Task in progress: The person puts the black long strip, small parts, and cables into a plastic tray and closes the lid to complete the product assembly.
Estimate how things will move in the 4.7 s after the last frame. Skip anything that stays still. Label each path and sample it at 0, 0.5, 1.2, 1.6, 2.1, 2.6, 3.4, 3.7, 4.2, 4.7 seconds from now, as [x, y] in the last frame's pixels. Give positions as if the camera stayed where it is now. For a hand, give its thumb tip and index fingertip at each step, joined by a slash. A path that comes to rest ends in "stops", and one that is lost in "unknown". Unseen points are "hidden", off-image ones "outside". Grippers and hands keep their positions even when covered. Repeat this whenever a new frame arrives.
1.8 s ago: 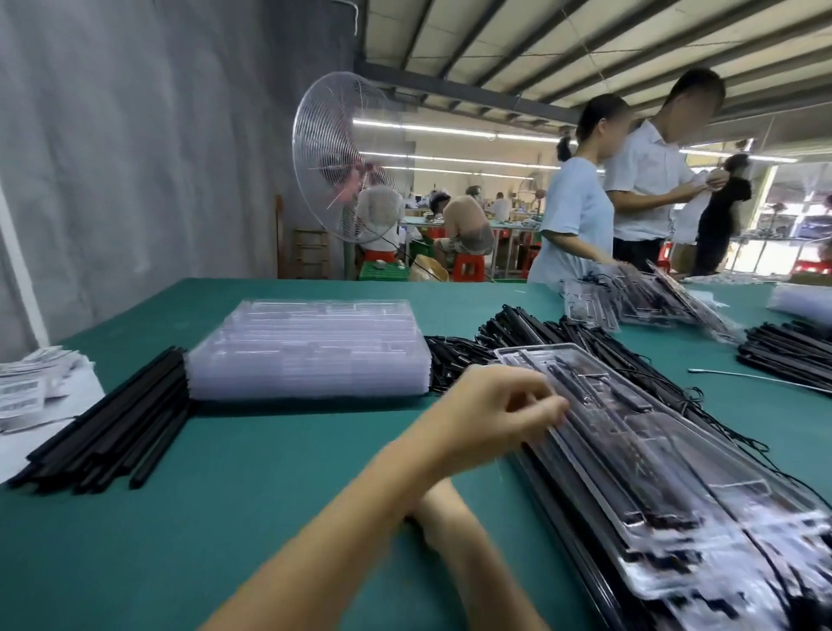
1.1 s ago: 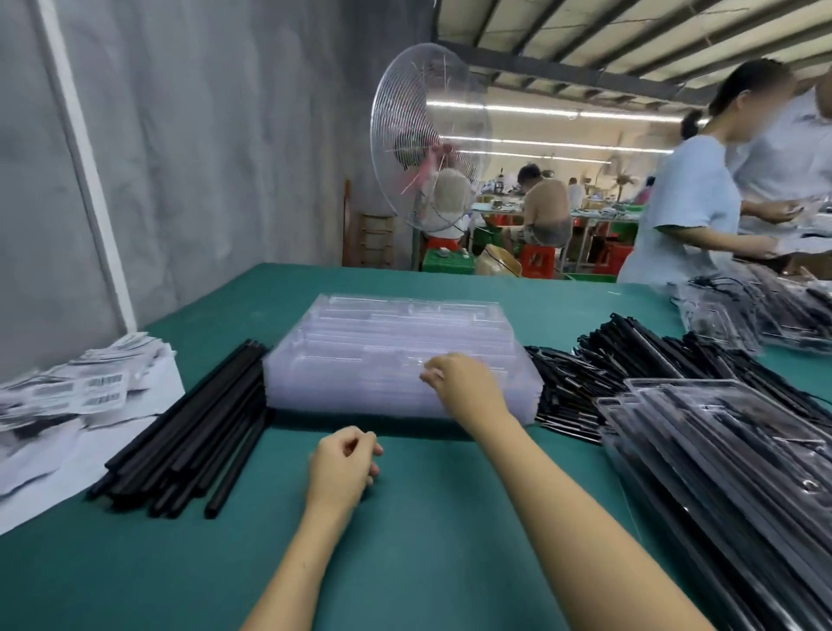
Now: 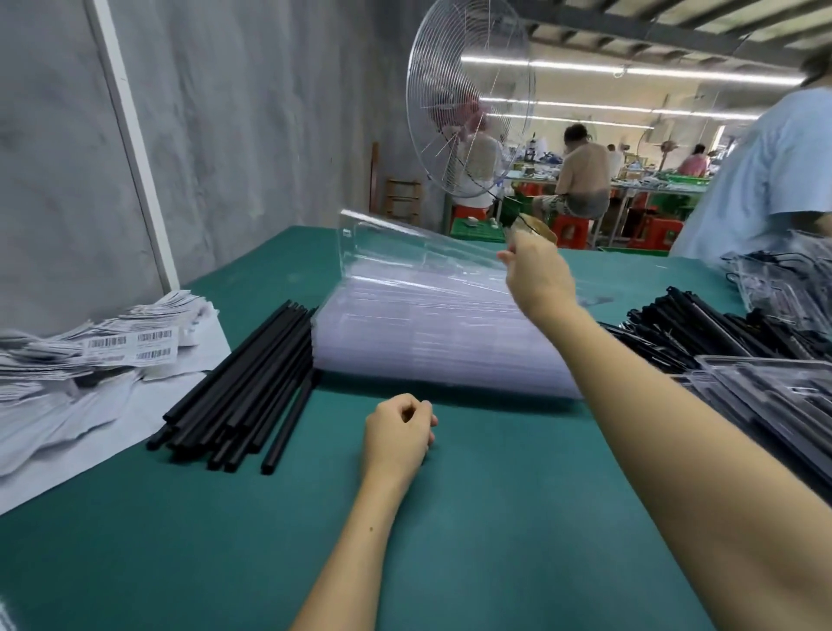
clear plastic clamshell tray: [462, 264] [446, 279] [490, 157] [397, 345] [472, 566] [452, 518] [463, 544] stops
long black strip: hidden hidden hidden hidden hidden hidden [209, 346] [412, 346] [482, 489] [484, 518]
left hand: [420, 406]/[432, 425] [398, 393]/[389, 368] [417, 369]/[412, 311] [338, 372]/[355, 367] [280, 408]/[315, 437] [299, 426]/[297, 429] [163, 360]/[180, 378] [286, 389]/[297, 412] [353, 480]/[361, 481] [349, 500]/[352, 492]
right hand: [501, 247]/[509, 253] [474, 255]/[485, 263] [566, 153]/[557, 157] [482, 394]/[491, 399] outside [521, 528]/[530, 469] [524, 515]/[529, 460] [675, 395]/[627, 395] [643, 521]/[640, 512] [652, 555]/[650, 551]

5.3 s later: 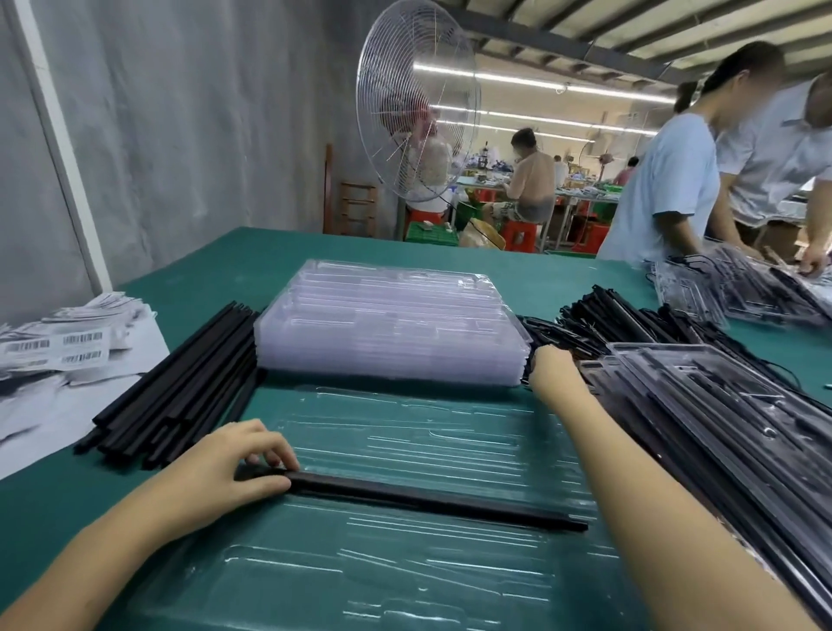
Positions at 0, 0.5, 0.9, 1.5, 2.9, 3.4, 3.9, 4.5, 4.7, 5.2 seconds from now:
long black strip: [416, 501] [405, 489] [393, 486] [376, 493] [492, 473] stops
short black pointed stake: hidden hidden [650, 291] [461, 520] [487, 557] hidden hidden hidden hidden hidden
black multi-bar assembly with cable: hidden hidden hidden hidden hidden hidden hidden [659, 305] [668, 291] [706, 256]
left hand: [293, 486]/[305, 460] [283, 506]/[283, 469] [278, 522]/[267, 484] [286, 513]/[268, 474] [355, 424]/[355, 430] [386, 405]/[379, 416] [383, 408]/[372, 419] [383, 407]/[380, 416] [385, 409]/[382, 417] [384, 407]/[389, 410]
right hand: [545, 376]/[536, 378] [553, 350]/[543, 354] [643, 273]/[638, 282] [433, 530]/[440, 519] [596, 304]/[600, 305] unknown

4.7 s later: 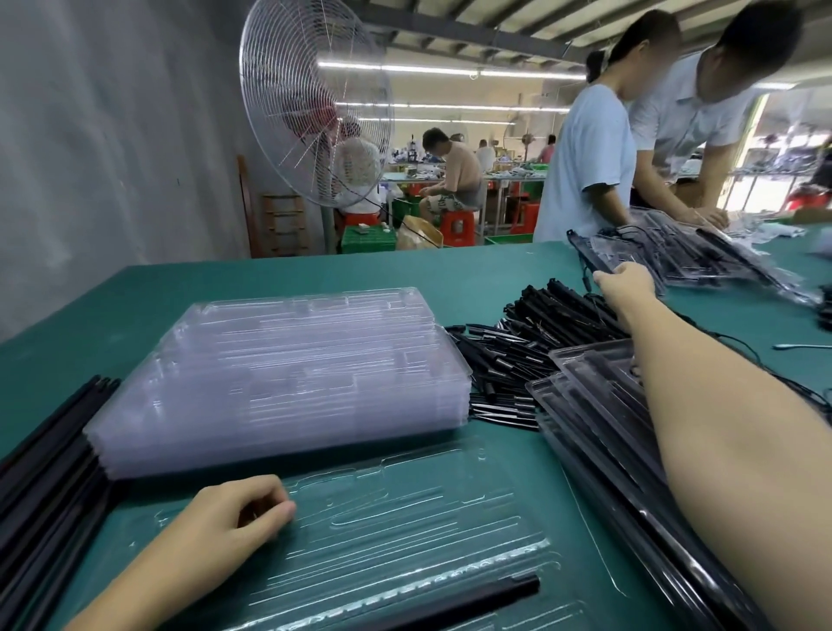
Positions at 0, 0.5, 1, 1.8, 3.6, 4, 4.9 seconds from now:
black multi-bar assembly with cable: [618, 280] [653, 236] [611, 281] [609, 321] [664, 171] [582, 149] [463, 332]
left hand: [296, 512]/[290, 529] [294, 509]/[299, 516] [294, 508]/[299, 517] [299, 504]/[302, 513] [663, 501]/[622, 424] [698, 511]/[664, 468] [384, 294]/[371, 314]
right hand: [599, 275]/[611, 285] [638, 239]/[645, 247] [605, 279]/[621, 289] [609, 332]/[612, 337] [639, 178]/[653, 170] [562, 168]/[568, 157] [474, 340]/[502, 328]

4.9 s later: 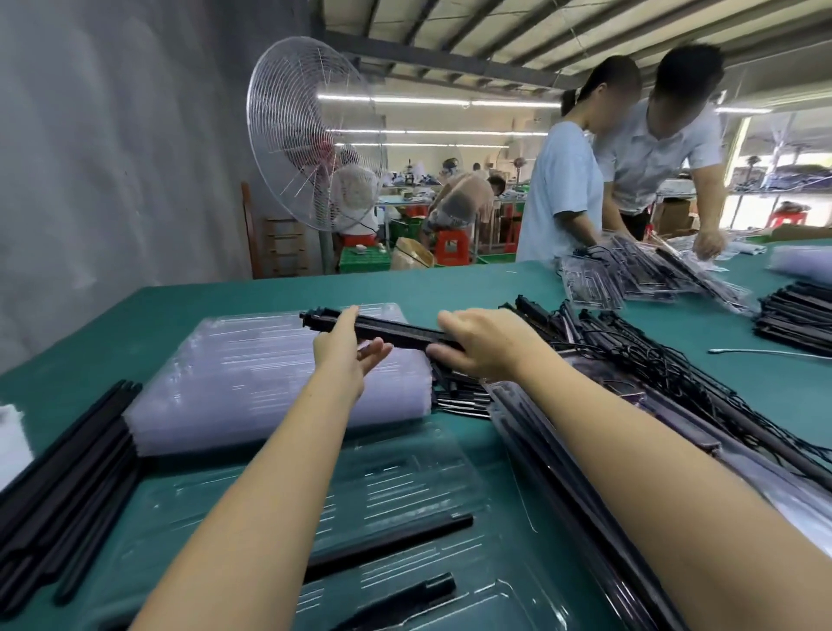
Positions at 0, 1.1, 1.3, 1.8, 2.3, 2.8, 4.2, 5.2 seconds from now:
black multi-bar assembly with cable: [422, 338] [439, 270] [438, 282] [437, 271] [437, 267] [443, 271] [462, 338] [449, 343]
left hand: [360, 308]/[351, 324] [380, 231]/[355, 252] [381, 251]/[365, 273] [373, 245]/[365, 270] [374, 246]/[371, 269] [381, 244]/[373, 267] [405, 311]/[399, 328] [390, 324]/[383, 348]
right hand: [428, 343]/[452, 335] [644, 361]/[617, 356] [659, 346]/[636, 349] [665, 400]/[689, 407] [686, 368]/[687, 361] [642, 383]/[647, 371] [630, 342]/[638, 346] [672, 341]/[668, 352]

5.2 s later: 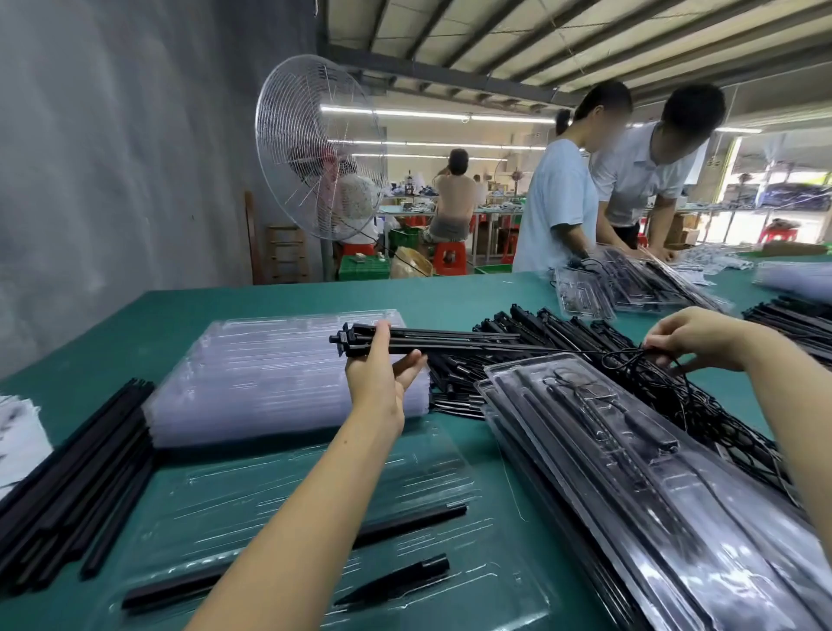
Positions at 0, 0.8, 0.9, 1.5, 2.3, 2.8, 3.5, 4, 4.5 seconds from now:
black multi-bar assembly with cable: [445, 343] [462, 261] [477, 241] [495, 234] [509, 377] [514, 355] [498, 285] [607, 339] [631, 372]
left hand: [391, 324]/[385, 346] [398, 245]/[396, 265] [411, 222]/[411, 243] [426, 221]/[426, 243] [425, 388]/[442, 385] [413, 389]/[416, 412] [396, 336]/[419, 342] [486, 263]/[502, 282] [536, 280]/[557, 306]
right hand: [647, 343]/[644, 353] [653, 332]/[643, 331] [613, 338]/[594, 317] [609, 334]/[621, 331] [680, 328]/[686, 307] [644, 295]/[653, 308] [611, 168]/[602, 194] [535, 85]/[506, 103] [553, 248]/[538, 239]

